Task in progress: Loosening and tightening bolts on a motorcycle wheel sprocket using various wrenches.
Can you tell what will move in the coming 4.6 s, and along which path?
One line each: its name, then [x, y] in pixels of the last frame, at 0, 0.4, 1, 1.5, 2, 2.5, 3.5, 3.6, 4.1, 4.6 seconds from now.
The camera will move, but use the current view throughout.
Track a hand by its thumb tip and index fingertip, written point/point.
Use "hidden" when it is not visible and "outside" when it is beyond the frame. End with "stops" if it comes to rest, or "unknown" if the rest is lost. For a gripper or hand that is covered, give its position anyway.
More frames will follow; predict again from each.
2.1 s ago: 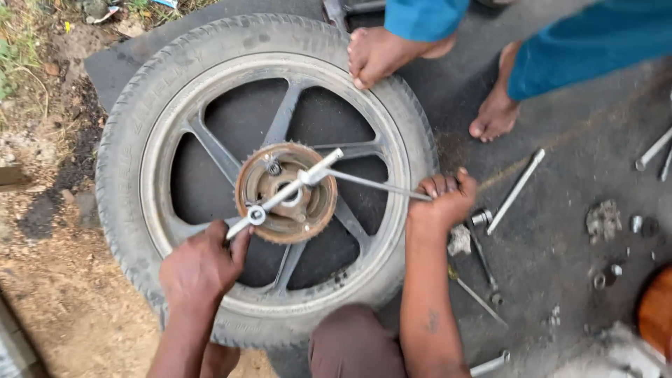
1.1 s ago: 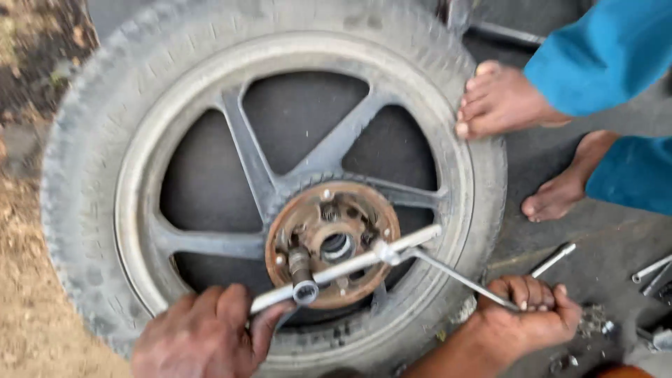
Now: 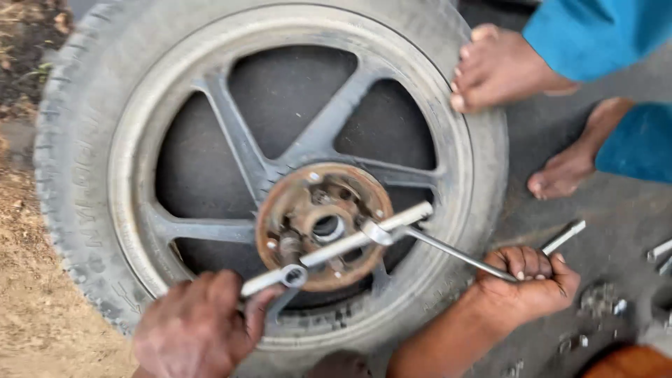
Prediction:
sliding T-handle socket wrench: [328, 252] [304, 247] [291, 274] outside outside outside outside outside outside [268, 319]
large offset ring spanner: [452, 251] [452, 235] [447, 206] [556, 373] outside outside stops
left hand: [270, 281]/[220, 305] [259, 280]/[216, 302] [273, 275]/[221, 291] [240, 345]/[191, 333] outside/[238, 323] outside/[245, 373] [242, 331]/[256, 305] [250, 304]/[261, 283] [266, 293]/[259, 291] [294, 301]/[279, 258]
right hand: [562, 256]/[552, 274] [564, 240]/[551, 261] [554, 224]/[541, 241] outside [470, 354]/[467, 361] outside outside outside outside [30, 362]/[4, 366]

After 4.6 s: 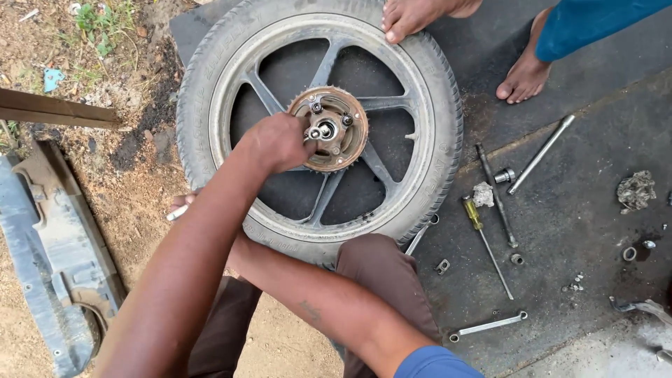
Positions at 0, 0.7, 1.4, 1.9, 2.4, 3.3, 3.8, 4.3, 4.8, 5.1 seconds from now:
sliding T-handle socket wrench: [299, 141] [250, 164] [241, 177] [222, 193] [190, 166] [175, 148] [185, 145] [188, 146] [183, 153] [198, 143]
large offset ring spanner: [418, 238] [418, 238] [418, 238] [462, 222] [50, 250] [53, 160] [52, 141] [51, 125] [121, 123] [132, 126]
left hand: [313, 142]/[303, 126] [315, 134]/[311, 115] [307, 154]/[295, 106] [359, 281]/[354, 221] [34, 293]/[28, 294] outside outside outside [90, 123]/[77, 106] [104, 122]/[89, 107]
right hand: [192, 200]/[180, 205] [363, 208]/[354, 205] [426, 245]/[426, 249] [428, 234]/[428, 227] [214, 126]/[224, 88] [210, 118]/[218, 90] [217, 116]/[226, 91] [216, 117]/[223, 92] [216, 123]/[215, 94] [216, 165]/[203, 139]

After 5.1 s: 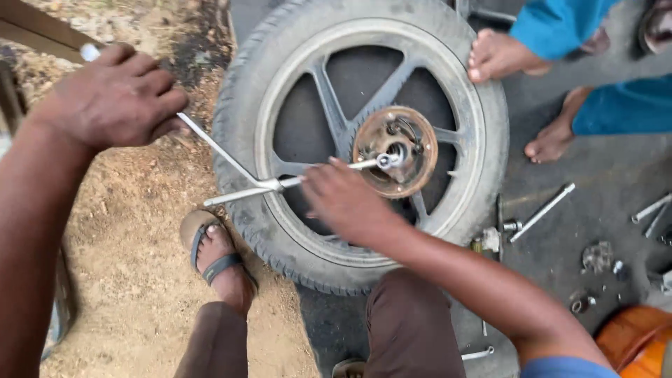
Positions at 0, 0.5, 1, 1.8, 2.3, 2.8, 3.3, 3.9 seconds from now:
sliding T-handle socket wrench: [299, 181] [346, 172] [352, 167] [351, 163] [356, 175] [354, 166] [364, 170] [367, 157]
large offset ring spanner: [191, 125] [230, 124] [230, 129] [212, 125] [220, 152] [236, 131] [250, 148] [253, 133]
left hand: [185, 128]/[165, 101] [227, 129]/[198, 107] [230, 135]/[201, 114] [208, 131]/[175, 98] [218, 157]/[172, 140] [237, 144]/[192, 121] [254, 164]/[209, 142] [256, 146]/[208, 128]
right hand: [315, 210]/[306, 179] [363, 170]/[355, 161] [374, 175]/[385, 145] [387, 161]/[400, 146] [384, 168]/[406, 150] [378, 171]/[398, 149] [370, 178]/[379, 143] [376, 148]/[388, 144]

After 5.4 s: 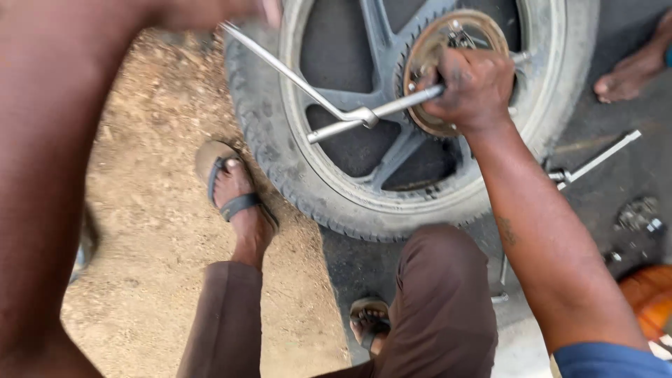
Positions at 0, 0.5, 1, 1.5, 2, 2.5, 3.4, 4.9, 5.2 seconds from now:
sliding T-handle socket wrench: [415, 100] [417, 91] [418, 107] [416, 85] [410, 98] [411, 101] hidden [416, 136] [408, 132]
large offset ring spanner: [268, 59] [283, 115] [267, 68] [260, 62] [259, 75] [268, 79] [254, 86] outside [306, 272]
left hand: [272, 54]/[226, 23] [272, 119]/[227, 126] [261, 62]/[219, 15] [271, 79]/[214, 46] [262, 84]/[204, 54] [253, 91]/[219, 40] [254, 113]/[207, 72] [50, 23]/outside [335, 307]/[302, 246]
right hand: [426, 68]/[448, 88] [444, 57]/[465, 71] [436, 76]/[459, 90] [421, 67]/[449, 74] [428, 73]/[444, 81] [432, 81]/[439, 80] unknown

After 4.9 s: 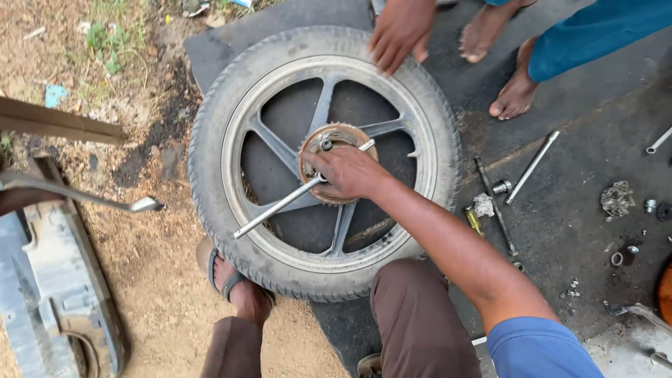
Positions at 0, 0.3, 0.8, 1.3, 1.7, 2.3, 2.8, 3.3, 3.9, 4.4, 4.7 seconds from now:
sliding T-handle socket wrench: [304, 189] [305, 188] [317, 205] [324, 199] [300, 189] [297, 178] [321, 188] [303, 175] [302, 171] [304, 182] [313, 186]
large offset ring spanner: [58, 189] [251, 307] [387, 260] [466, 255] [461, 296] [436, 312] stops
left hand: [81, 198]/[45, 167] [274, 328]/[246, 290] [375, 265]/[358, 259] [361, 219]/[327, 172] [296, 194]/[293, 188] [298, 189]/[290, 180] [306, 197]/[304, 181] [300, 184]/[302, 179] [304, 177]/[295, 174] [298, 186]/[295, 182] [310, 186]/[303, 182]
right hand: [313, 191]/[305, 154] [352, 175]/[340, 161] [383, 190]/[376, 153] [466, 269]/[468, 255] [454, 310]/[464, 305] [452, 252]/[464, 235] [421, 220]/[426, 206] [395, 208]/[391, 197] [388, 207]/[385, 197] [391, 209]/[387, 199] [404, 217]/[399, 203]

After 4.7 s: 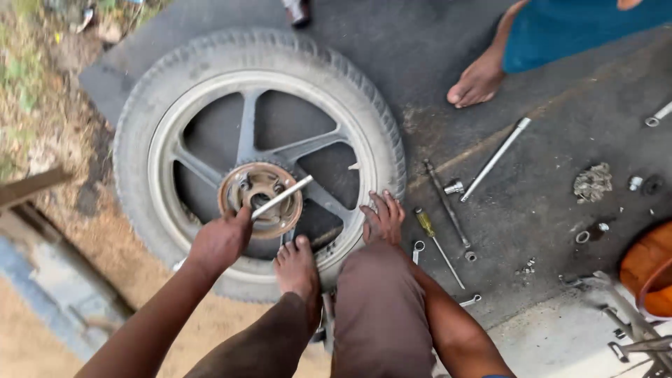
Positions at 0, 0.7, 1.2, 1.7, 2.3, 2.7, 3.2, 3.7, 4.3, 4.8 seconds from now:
sliding T-handle socket wrench: [250, 217] [233, 228] [249, 202] [246, 205] [247, 205] [244, 205] [239, 202] [250, 206] [248, 200] [267, 187]
small crumpled white rag: hidden [432, 240] [311, 125] [298, 137] [297, 142] [294, 146] [295, 154] [320, 163] [311, 152] [338, 146]
left hand: [246, 220]/[240, 215] [239, 231]/[225, 229] [242, 227]/[230, 206] [243, 218]/[230, 198] [239, 223]/[228, 212] [240, 224]/[228, 225] [228, 218]/[228, 208] [240, 222]/[234, 219] [240, 227]/[234, 223] [260, 233]/[255, 228]
right hand: [368, 218]/[361, 205] [444, 227]/[441, 208] [309, 103]/[312, 93] [277, 113]/[279, 109] [271, 122]/[272, 116] [285, 129]/[281, 123] [288, 133]/[283, 125] [317, 145]/[309, 140] [306, 135]/[295, 131] [326, 138]/[322, 125]

